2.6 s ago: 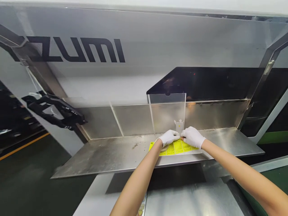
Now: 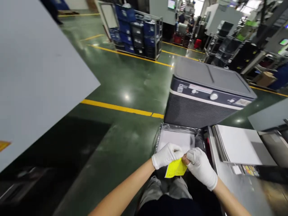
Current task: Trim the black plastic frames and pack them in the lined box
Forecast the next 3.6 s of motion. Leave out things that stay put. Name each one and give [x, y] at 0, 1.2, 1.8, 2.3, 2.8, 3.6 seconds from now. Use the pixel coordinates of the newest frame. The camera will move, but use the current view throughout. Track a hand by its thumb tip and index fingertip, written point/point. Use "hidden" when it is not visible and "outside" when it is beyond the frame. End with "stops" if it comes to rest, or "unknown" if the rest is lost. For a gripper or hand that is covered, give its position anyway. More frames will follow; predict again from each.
yellow paper label: [180, 167] [153, 141] [154, 132] [153, 136] [162, 136] [164, 133]
yellow paper label: [172, 170] [141, 155] [149, 150] [160, 146] [167, 149] [166, 151]
clear plastic box liner: [178, 137] [178, 137] [176, 141] [186, 141] [189, 141] [188, 140]
left hand: [182, 154]/[176, 157] [142, 146]/[144, 152] [146, 144]/[152, 146] [160, 137]/[161, 139] [165, 138]/[167, 140] [164, 139]/[166, 142]
right hand: [183, 155]/[188, 163] [152, 140]/[155, 141] [152, 134]/[156, 135] [153, 135]/[155, 134] [162, 133]/[164, 134] [164, 132]/[164, 131]

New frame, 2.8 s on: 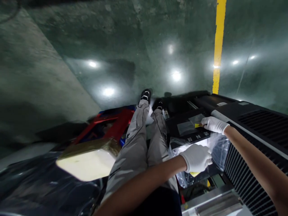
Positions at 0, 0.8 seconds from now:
right hand: [203, 126]/[201, 127] [204, 123]/[205, 123]

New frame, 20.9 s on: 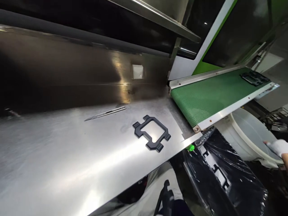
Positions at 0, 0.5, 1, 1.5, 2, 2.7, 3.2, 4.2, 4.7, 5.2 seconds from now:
slim metal trimming knife: [106, 113] [106, 113] [94, 137] outside outside outside outside outside outside outside
right hand: [263, 129]/[260, 129] [133, 134]/[130, 138] [103, 138]/[106, 136] outside outside outside outside outside outside outside

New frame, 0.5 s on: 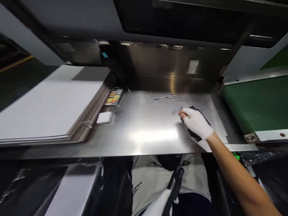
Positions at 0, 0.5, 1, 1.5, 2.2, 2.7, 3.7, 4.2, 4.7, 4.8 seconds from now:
black plastic frame: hidden [147, 191] [160, 185] [164, 185] [164, 186] [164, 185] [142, 181] [154, 202] [153, 204] [154, 205]
slim metal trimming knife: [166, 97] [157, 107] [166, 203] [170, 203] [170, 205] [171, 203] [165, 187] outside outside outside
right hand: [181, 113]/[178, 116] [161, 109]/[162, 109] [162, 200]/[160, 206] [167, 199]/[162, 205] [166, 200]/[164, 213] [168, 200]/[168, 215] [165, 186]/[166, 199] [169, 211]/outside [171, 214]/outside [172, 215]/outside

